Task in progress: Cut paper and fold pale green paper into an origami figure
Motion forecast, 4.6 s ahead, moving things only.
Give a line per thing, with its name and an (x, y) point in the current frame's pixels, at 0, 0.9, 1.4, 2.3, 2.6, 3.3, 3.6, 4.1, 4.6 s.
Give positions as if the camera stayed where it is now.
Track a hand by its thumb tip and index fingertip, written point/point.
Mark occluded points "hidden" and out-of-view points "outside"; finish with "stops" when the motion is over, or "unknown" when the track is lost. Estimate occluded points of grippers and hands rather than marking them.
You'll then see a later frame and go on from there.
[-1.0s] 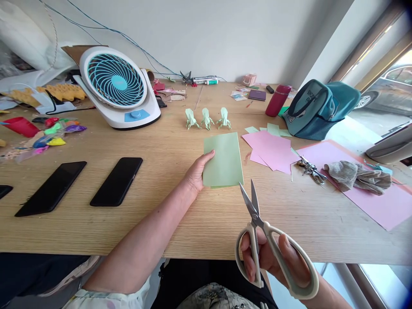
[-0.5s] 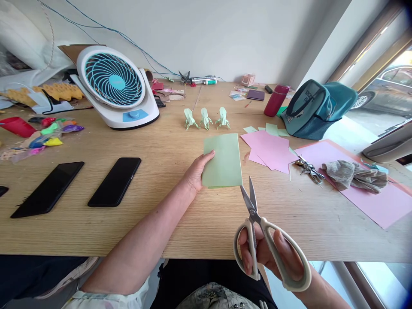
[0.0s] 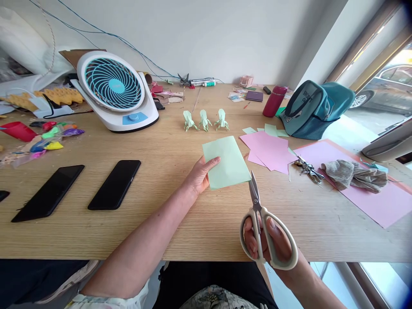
white-handled scissors: (260, 215) (268, 217) (267, 218) (265, 211) (265, 211) (262, 204) (263, 202) (263, 198) (263, 195)
pale green paper sheet: (226, 162) (226, 161) (226, 162) (231, 167) (231, 167) (232, 168) (233, 169) stops
left hand: (223, 158)/(222, 152) (227, 166)/(229, 162) (227, 167)/(229, 162) (232, 173)/(234, 166) (232, 173)/(234, 165) (234, 175)/(236, 168) (234, 175)/(236, 169) (236, 177)/(238, 171) (237, 179)/(240, 172)
right hand: (267, 218)/(247, 230) (278, 215)/(256, 235) (276, 218)/(258, 240) (273, 211)/(253, 228) (272, 209)/(255, 228) (271, 202)/(252, 219) (270, 200)/(253, 217) (271, 196)/(252, 213) (270, 195)/(252, 210)

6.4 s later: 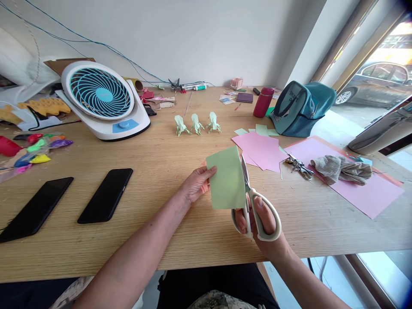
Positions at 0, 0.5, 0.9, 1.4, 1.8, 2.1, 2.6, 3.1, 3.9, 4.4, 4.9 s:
white-handled scissors: (251, 196) (251, 193) (250, 192) (251, 190) (252, 188) (253, 187) (261, 182) (285, 182) (299, 181) stops
pale green paper sheet: (227, 179) (227, 179) (227, 179) (228, 182) (229, 182) (229, 184) (230, 184) (224, 176) (216, 175) (209, 175) (212, 175)
left hand: (218, 168)/(221, 168) (218, 168)/(221, 168) (218, 168)/(221, 169) (220, 170)/(224, 171) (220, 170)/(224, 170) (221, 171)/(225, 171) (222, 171)/(226, 172) (216, 166)/(216, 166) (214, 164)/(211, 164) (209, 163)/(207, 166) (207, 164)/(203, 166)
right hand: (257, 197)/(241, 218) (255, 195)/(247, 221) (254, 195)/(248, 220) (255, 191)/(248, 214) (255, 189)/(249, 214) (256, 187)/(248, 210) (265, 182)/(250, 196) (283, 191)/(289, 193) (235, 157)/(232, 149) (225, 162)/(216, 154) (227, 163)/(228, 164)

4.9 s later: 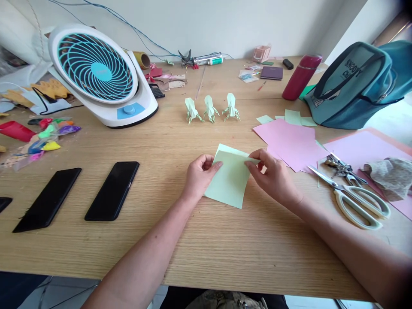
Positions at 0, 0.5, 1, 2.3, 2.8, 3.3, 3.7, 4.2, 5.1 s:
pale green paper sheet: (229, 178) (253, 141) (247, 173) (273, 167) (260, 180) (259, 182) (255, 175) (253, 181) (252, 209)
pale green paper sheet: (225, 149) (237, 180) (219, 157) (233, 152) stops
left hand: (223, 163)/(218, 164) (222, 167)/(224, 166) (222, 177)/(229, 166) (233, 167)/(246, 167) (242, 181)/(254, 160) (247, 191)/(268, 191) (227, 177)/(245, 177) (222, 179)/(243, 179) (251, 191)/(256, 179)
right hand: (249, 163)/(250, 165) (269, 145)/(273, 140) (273, 184)/(263, 179) (294, 174)/(291, 176) (287, 173)/(279, 165) (287, 173)/(276, 167) (277, 190)/(270, 176) (278, 188)/(269, 184) (273, 204)/(266, 202)

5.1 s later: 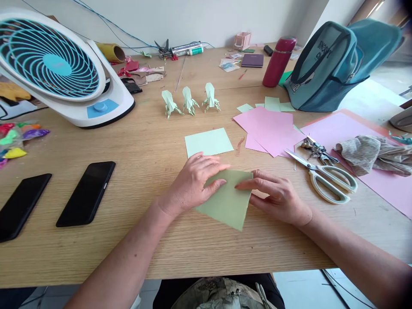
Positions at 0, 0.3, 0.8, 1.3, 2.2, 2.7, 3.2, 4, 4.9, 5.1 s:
pale green paper sheet: (227, 197) (220, 205) (216, 206) (215, 206) (226, 172) (229, 169) (229, 184) (226, 191) (234, 187) (235, 188)
left hand: (225, 180)/(231, 168) (220, 180)/(223, 181) (217, 182)/(223, 186) (234, 192)/(231, 195) (232, 186)/(226, 186) (234, 185)/(221, 190) (232, 188)/(225, 187) (230, 184)/(221, 189) (230, 185)/(225, 191) (231, 185)/(228, 191)
right hand: (246, 190)/(239, 189) (243, 202)/(239, 198) (242, 204)/(238, 204) (239, 198)/(242, 198) (243, 186)/(246, 187) (246, 180)/(251, 184) (242, 192)/(245, 193) (249, 181)/(256, 180) (254, 170)/(248, 170) (255, 169)/(253, 168)

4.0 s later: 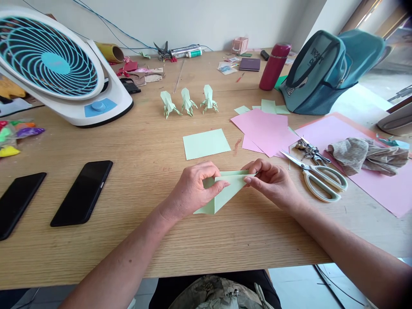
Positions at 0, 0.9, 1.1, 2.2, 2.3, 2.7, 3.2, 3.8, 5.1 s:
pale green paper sheet: (223, 189) (231, 185) (232, 186) (234, 184) (234, 184) (234, 185) (234, 185) (234, 186) (218, 193)
left hand: (227, 182)/(218, 188) (228, 183)/(222, 189) (228, 183)/(225, 189) (230, 186)/(226, 196) (230, 186)/(227, 196) (231, 186)/(226, 196) (231, 186)/(226, 196) (229, 185)/(225, 194) (215, 181)/(210, 184)
right hand: (245, 179)/(253, 178) (250, 169)/(244, 169) (251, 168)/(249, 167) (254, 165)/(249, 166) (254, 165)/(250, 167) (255, 163)/(250, 167) (255, 163)/(248, 165) (256, 163)/(251, 166) (247, 185)/(240, 188)

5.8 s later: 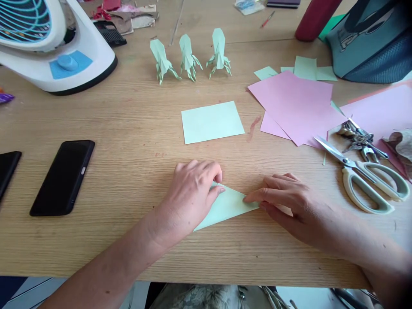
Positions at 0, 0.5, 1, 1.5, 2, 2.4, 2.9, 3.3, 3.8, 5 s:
pale green paper sheet: (222, 205) (221, 195) (212, 197) (211, 196) (212, 196) (211, 196) (212, 196) (212, 197) (209, 197) (207, 196)
left hand: (220, 188)/(218, 186) (231, 214)/(234, 201) (242, 250)/(244, 202) (250, 264)/(251, 204) (252, 263)/(250, 202) (252, 262)/(250, 202) (253, 263)/(249, 202) (254, 261)/(249, 201) (263, 267)/(247, 200) (268, 278)/(248, 202)
right hand: (265, 202)/(245, 204) (267, 206)/(250, 211) (269, 209)/(246, 202) (277, 228)/(258, 213) (277, 231)/(256, 209) (276, 233)/(255, 208) (275, 233)/(254, 209) (275, 236)/(254, 211) (275, 240)/(257, 216) (263, 239)/(252, 216)

